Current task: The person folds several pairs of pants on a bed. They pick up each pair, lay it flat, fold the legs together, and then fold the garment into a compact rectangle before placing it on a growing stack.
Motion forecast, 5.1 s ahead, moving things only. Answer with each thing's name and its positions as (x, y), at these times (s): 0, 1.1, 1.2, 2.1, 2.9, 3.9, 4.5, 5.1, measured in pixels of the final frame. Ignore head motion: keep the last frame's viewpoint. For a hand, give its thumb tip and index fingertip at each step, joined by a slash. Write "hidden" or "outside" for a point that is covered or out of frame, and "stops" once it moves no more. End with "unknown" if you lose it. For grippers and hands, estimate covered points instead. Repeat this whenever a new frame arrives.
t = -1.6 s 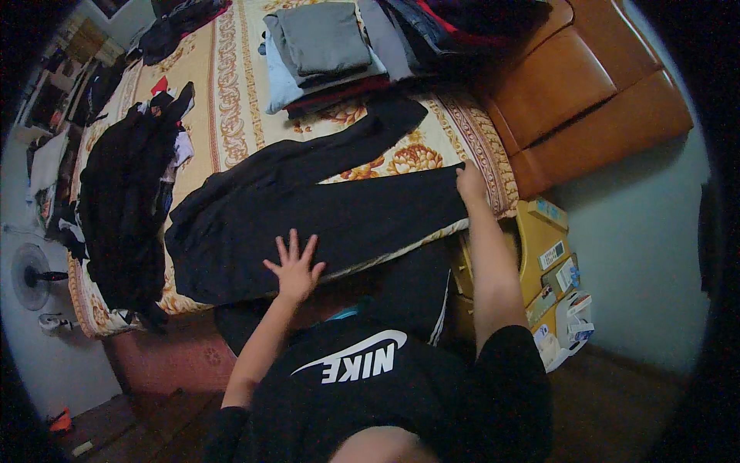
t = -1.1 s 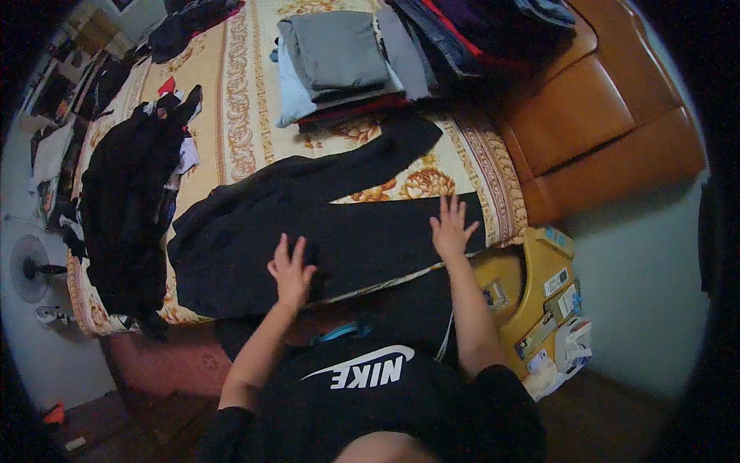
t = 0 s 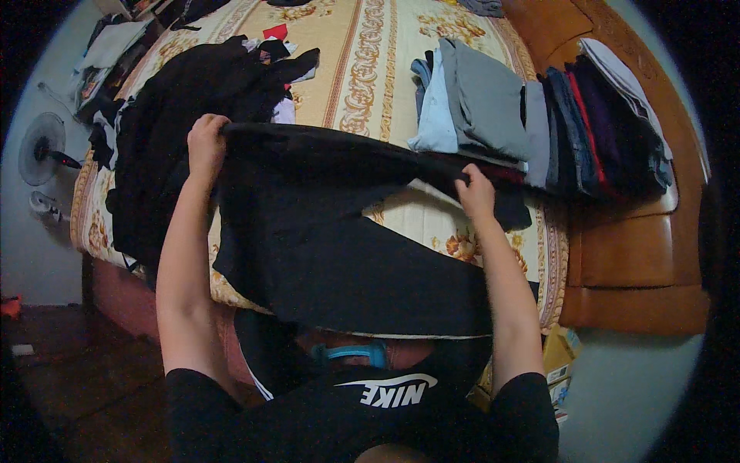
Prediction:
dark charcoal trousers: (335, 226) (357, 279) (353, 281) (356, 274) (383, 282) (418, 292) (419, 280) (413, 287)
left hand: (222, 133)/(229, 123) (219, 262)/(222, 254) (220, 270)/(224, 263) (236, 286)/(240, 276) (303, 297)/(311, 285) (407, 262)/(420, 240) (428, 336)/(447, 305) (388, 237)/(391, 226)
right hand: (456, 182)/(463, 174) (452, 310)/(450, 306) (452, 314)/(449, 308) (395, 330)/(392, 324) (460, 264)/(468, 259) (531, 312)/(530, 302) (520, 286)/(521, 285) (516, 308)/(515, 306)

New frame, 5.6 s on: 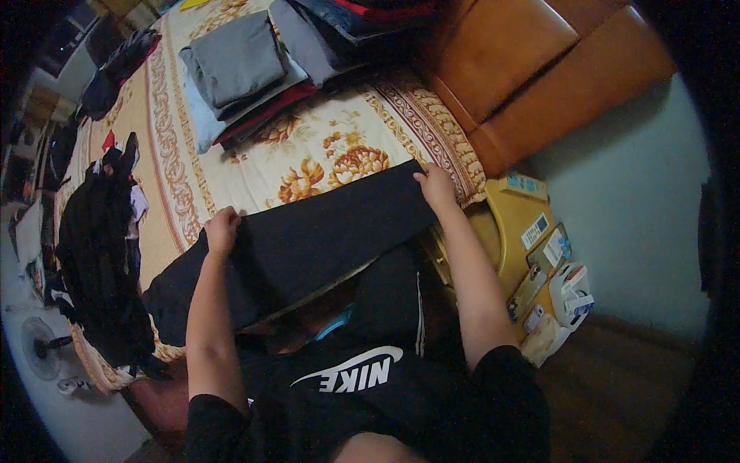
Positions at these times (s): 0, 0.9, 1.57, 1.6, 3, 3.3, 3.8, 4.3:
dark charcoal trousers: (289, 252) (287, 254) (270, 259) (271, 260) (275, 249) (268, 251) (255, 264) (250, 267)
left hand: (238, 220)/(235, 220) (209, 215)/(206, 221) (202, 227)/(203, 233) (205, 231)/(204, 236) (312, 278)/(291, 254) (275, 305)/(254, 281) (209, 335)/(183, 318) (262, 277)/(240, 258)
right hand: (415, 175)/(424, 167) (408, 165)/(409, 162) (405, 166)/(409, 163) (405, 165)/(409, 163) (424, 180)/(422, 177) (428, 173)/(429, 174) (442, 165)/(433, 166) (383, 165)/(377, 157)

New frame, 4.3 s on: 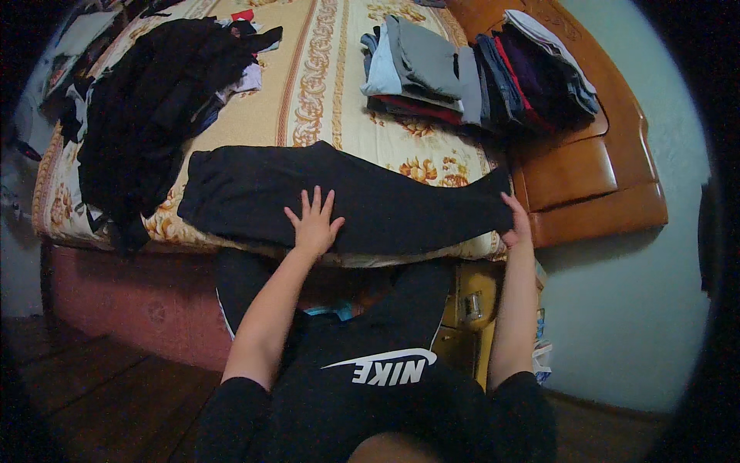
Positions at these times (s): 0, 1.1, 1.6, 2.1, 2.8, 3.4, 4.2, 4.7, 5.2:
dark charcoal trousers: (343, 203) (303, 201) (302, 200) (293, 196) (292, 200) (270, 191) (250, 191) (269, 193) (359, 205)
left hand: (341, 218)/(332, 191) (339, 204)/(327, 185) (352, 222)/(347, 193) (331, 210)/(326, 183) (326, 221)/(314, 190) (354, 208)/(332, 164) (197, 204)/(175, 207) (223, 207)/(214, 204) (317, 227)/(295, 205)
right hand: (501, 195)/(493, 189) (408, 197)/(413, 187) (385, 223)/(394, 200) (399, 231)/(414, 209) (415, 224)/(431, 218) (340, 150)/(350, 131) (304, 195)/(319, 183) (319, 196)/(321, 197) (423, 211)/(427, 213)

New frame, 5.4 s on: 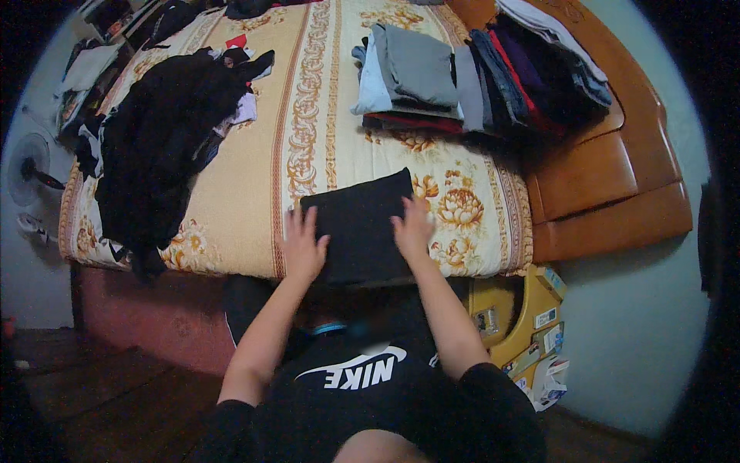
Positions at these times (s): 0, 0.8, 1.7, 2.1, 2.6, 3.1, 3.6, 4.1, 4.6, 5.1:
dark charcoal trousers: (357, 229) (359, 230) (361, 229) (352, 237) (327, 228) (331, 230) (336, 220) (419, 38) (423, 70) (425, 69)
left hand: (326, 238)/(311, 210) (312, 247)/(287, 228) (324, 242)/(297, 227) (304, 215)/(299, 196) (301, 250)/(281, 240) (315, 264)/(306, 253) (304, 239)/(306, 233) outside (388, 76)/(384, 83) (368, 112)/(362, 109)
right hand: (396, 219)/(408, 200) (417, 254)/(419, 253) (421, 243)/(428, 242) (372, 288)/(374, 286) (392, 239)/(403, 228) (390, 239)/(390, 240) (391, 225)/(392, 228) (495, 43)/(498, 51) (465, 104)/(464, 107) (414, 160)/(420, 153)

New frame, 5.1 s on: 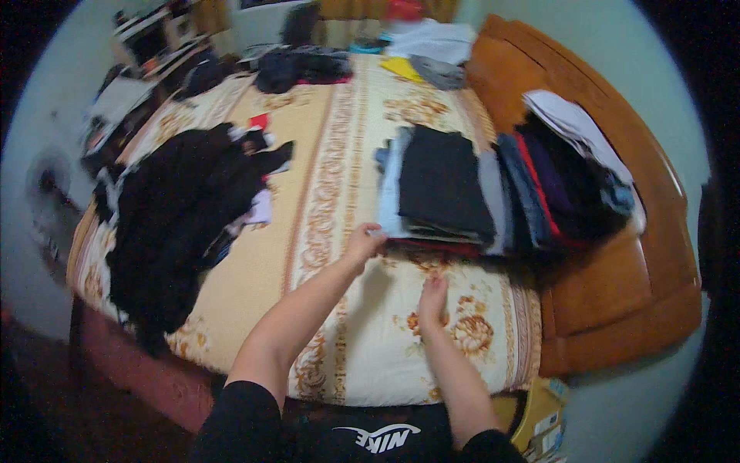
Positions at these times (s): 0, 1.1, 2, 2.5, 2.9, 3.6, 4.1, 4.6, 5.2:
black drawstring sweatpants: (183, 220) (175, 212) (294, 270) (303, 269) (317, 296) (345, 310) (337, 324) (342, 296) (349, 311)
left hand: (381, 236)/(375, 229) (121, 246)/(111, 229) (377, 377)/(359, 356) (241, 283)/(227, 282) (236, 337)/(247, 333) (245, 275)/(250, 280) (203, 302)/(232, 306) (219, 247)/(221, 231) (217, 320)/(222, 315)
right hand: (424, 281)/(431, 274) (347, 332)/(347, 317) (403, 375)/(407, 363) (353, 371)/(390, 340) (455, 348)/(463, 321) (478, 322)/(493, 296) (457, 321)/(467, 300) (482, 309)/(488, 286) (463, 348)/(481, 335)

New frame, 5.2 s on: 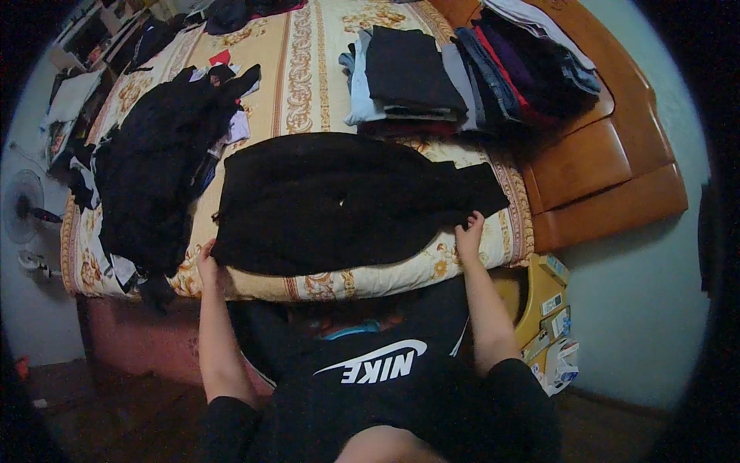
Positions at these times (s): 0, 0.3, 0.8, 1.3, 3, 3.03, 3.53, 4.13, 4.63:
black drawstring sweatpants: (341, 208) (340, 207) (338, 220) (350, 218) (334, 217) (331, 217) (339, 202) (337, 218) (347, 240)
left hand: (216, 245)/(220, 239) (233, 243)/(245, 242) (234, 265)/(237, 264) (250, 275)/(230, 272) (270, 177)/(271, 164) (261, 173)/(260, 156) (262, 168)/(259, 149) (209, 209)/(210, 204) (229, 271)/(227, 265)
right hand: (458, 225)/(473, 211) (438, 218)/(454, 220) (433, 251)/(436, 250) (484, 230)/(486, 232) (461, 181)/(466, 170) (476, 176)/(478, 169) (446, 173)/(454, 160) (463, 197)/(465, 192) (446, 266)/(447, 257)

